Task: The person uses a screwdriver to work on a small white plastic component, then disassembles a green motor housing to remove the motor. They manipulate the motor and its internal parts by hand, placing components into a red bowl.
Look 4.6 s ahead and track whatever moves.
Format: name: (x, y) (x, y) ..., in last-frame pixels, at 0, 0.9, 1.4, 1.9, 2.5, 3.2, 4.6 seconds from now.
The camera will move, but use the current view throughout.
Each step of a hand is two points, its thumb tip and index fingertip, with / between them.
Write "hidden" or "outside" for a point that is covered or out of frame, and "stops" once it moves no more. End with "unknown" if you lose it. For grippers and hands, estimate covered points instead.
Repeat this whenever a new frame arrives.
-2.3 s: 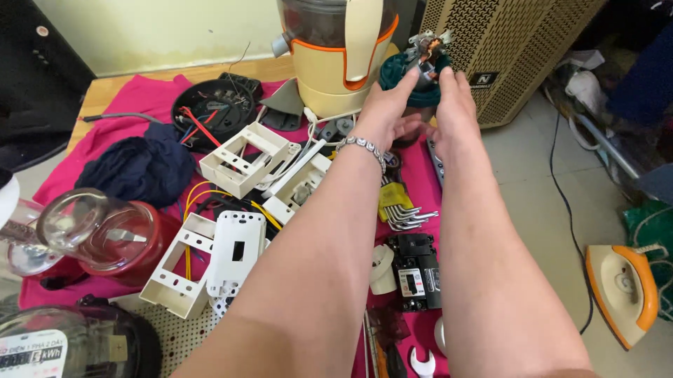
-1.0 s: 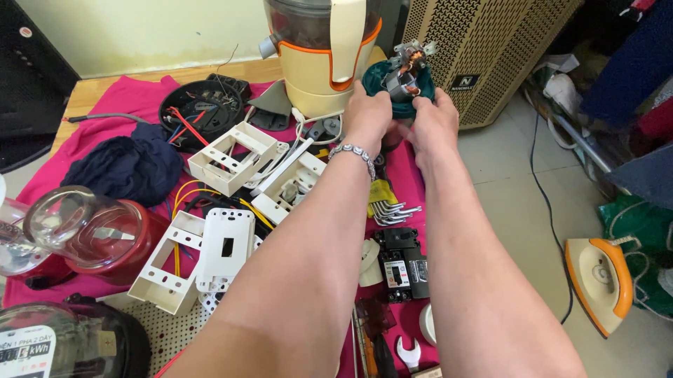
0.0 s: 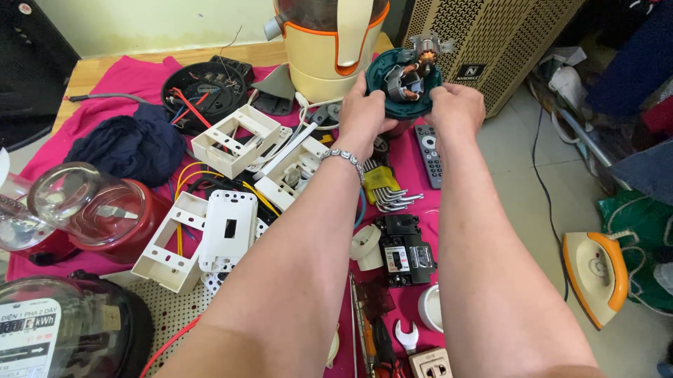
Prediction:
steel motor housing with green rim: (400, 111) (400, 108) (393, 111) (366, 162) (273, 333) (281, 322) (288, 266)
round green motor cover: (403, 84) (407, 79) (402, 82) (379, 118) (284, 282) (290, 286) (462, 262)
copper-wound rotor with shaft: (426, 53) (431, 47) (427, 39) (408, 62) (311, 220) (300, 228) (490, 222)
gray stator with copper coils: (404, 82) (409, 77) (410, 77) (394, 115) (301, 280) (309, 281) (479, 267)
left hand: (376, 98)/(366, 71) (363, 75)/(379, 87) (354, 54)/(388, 95) (330, 97)/(363, 109) (215, 281)/(274, 272) (215, 292)/(237, 296) (238, 266)/(287, 251)
right hand: (438, 94)/(439, 86) (450, 84)/(443, 82) (455, 82)/(443, 77) (447, 121)/(433, 105) (346, 271)/(338, 242) (348, 268)/(330, 241) (523, 265)/(510, 244)

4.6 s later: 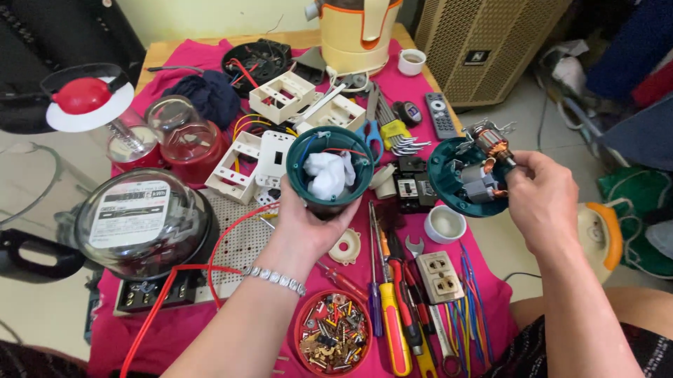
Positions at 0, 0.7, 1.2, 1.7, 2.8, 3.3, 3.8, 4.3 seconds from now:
steel motor housing with green rim: (329, 173) (344, 164) (449, 76) (435, 74) (426, 50) (416, 42) (416, 40) (408, 48)
round green motor cover: (468, 178) (483, 180) (521, 180) (519, 175) (507, 176) (490, 175) (482, 148) (478, 148)
copper-wound rotor with shaft: (491, 143) (507, 144) (552, 140) (552, 137) (534, 136) (516, 137) (509, 107) (502, 110)
gray stator with copper coils: (482, 182) (494, 184) (533, 183) (533, 180) (518, 180) (502, 180) (496, 151) (491, 152)
left hand: (294, 166)/(328, 166) (316, 150)/(349, 151) (418, 77)/(447, 91) (404, 89)/(433, 86) (397, 44)/(421, 48) (377, 25)/(403, 47) (401, 31)/(410, 47) (390, 44)/(403, 55)
right hand: (517, 174)/(508, 162) (530, 176)/(524, 162) (587, 176)/(577, 160) (584, 171)/(577, 156) (569, 170)/(558, 156) (546, 166)/(534, 156) (535, 137)/(529, 125) (530, 138)/(522, 127)

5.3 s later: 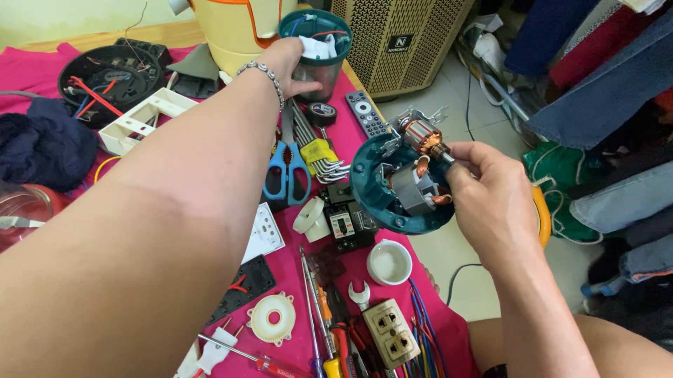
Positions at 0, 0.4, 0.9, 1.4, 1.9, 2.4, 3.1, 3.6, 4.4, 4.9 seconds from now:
steel motor housing with green rim: (317, 55) (322, 54) (266, 224) stops
round green motor cover: (403, 185) (404, 184) (383, 243) outside outside outside outside outside outside outside
copper-wound rotor with shaft: (423, 135) (426, 135) (400, 182) (300, 323) outside outside outside outside (278, 373) outside
gray stator with copper coils: (416, 188) (418, 187) (397, 238) outside outside outside outside outside outside outside
left hand: (315, 49)/(315, 51) (290, 31)/(291, 42) (287, 175)/(276, 166) outside outside outside outside outside outside outside
right hand: (459, 171)/(447, 157) (461, 169)/(445, 156) (439, 225)/(421, 203) (349, 364)/(330, 335) outside (336, 352)/(329, 334) (318, 313)/(322, 305) (312, 300)/(321, 290) outside/(308, 356) outside/(300, 373)

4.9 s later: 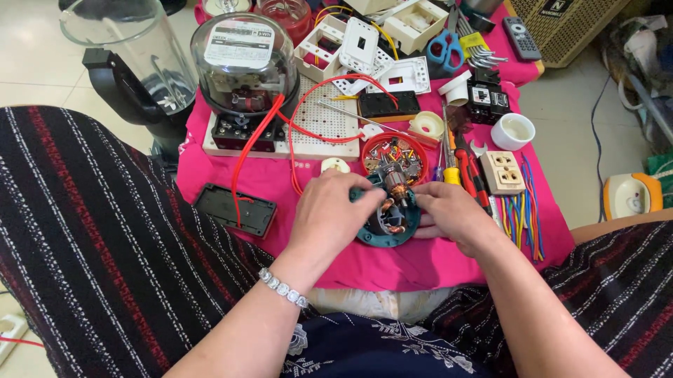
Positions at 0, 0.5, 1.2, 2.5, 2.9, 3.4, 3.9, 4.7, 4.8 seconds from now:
copper-wound rotor with shaft: (395, 182) (395, 181) (472, 153) hidden hidden (440, 145) stops
gray stator with copper coils: (389, 217) (391, 216) (388, 188) (337, 154) (338, 155) (340, 153) (337, 150) stops
red-handled screwdriver: (384, 127) (384, 127) (384, 127) (384, 127) (372, 120) (419, 94) (498, 186) (483, 185) (483, 185)
left hand: (376, 193)/(370, 189) (391, 214)/(376, 203) (374, 178)/(372, 182) (326, 159)/(335, 162) (329, 158)/(336, 162) (331, 156)/(337, 160) (321, 149)/(332, 150) (307, 135)/(320, 142) (308, 136)/(320, 144)
right hand: (415, 198)/(410, 191) (392, 161)/(400, 171) (494, 140)/(489, 151) (420, 122)/(416, 120) (391, 127)/(389, 125) (420, 82)/(414, 77) (510, 187)/(505, 190) (444, 165)/(437, 154) (403, 181)/(396, 171)

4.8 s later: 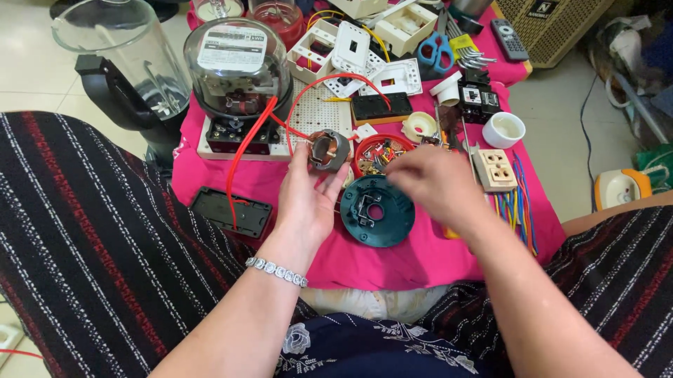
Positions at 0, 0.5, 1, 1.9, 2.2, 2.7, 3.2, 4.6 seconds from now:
gray stator with copper coils: (328, 150) (332, 148) (329, 154) (362, 170) (362, 170) (358, 167) (353, 165) (352, 164)
small metal motor bracket: (367, 209) (362, 212) (373, 167) (365, 145) (363, 149) (359, 149) (349, 145) (353, 145)
left hand: (302, 137)/(313, 146) (310, 132)/(319, 143) (302, 129)/(324, 146) (329, 134)/(359, 143) (327, 135)/(358, 144) (338, 136)/(354, 148) (325, 136)/(350, 146) (335, 133)/(348, 134)
right hand: (396, 179)/(389, 170) (364, 206)/(364, 200) (387, 167)/(387, 157) (371, 155)/(377, 147) (368, 160)/(374, 152) (377, 155)/(382, 137) (378, 152)/(375, 142) (379, 141)/(369, 138)

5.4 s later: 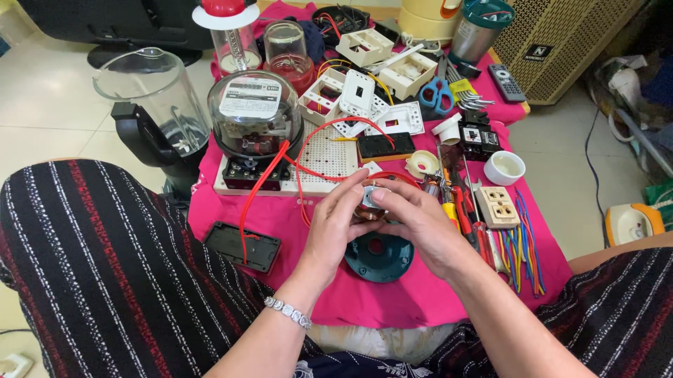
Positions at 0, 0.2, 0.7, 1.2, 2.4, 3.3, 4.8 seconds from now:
gray stator with copper coils: (369, 208) (370, 207) (371, 207) (386, 186) (357, 192) (377, 188) (379, 185)
small metal motor bracket: (371, 196) (373, 196) (370, 201) (366, 203) (346, 215) (352, 213) (341, 199)
left hand: (361, 187)/(366, 171) (361, 186)/(368, 167) (359, 186)/(367, 165) (353, 182)/(356, 180) (333, 178)/(348, 181) (346, 181)/(360, 175) (331, 179)/(347, 180)
right hand: (370, 191)/(368, 181) (371, 191)/(368, 178) (368, 200)/(370, 175) (365, 204)/(383, 165) (352, 211)/(361, 161) (365, 202)/(380, 164) (365, 199)/(382, 168)

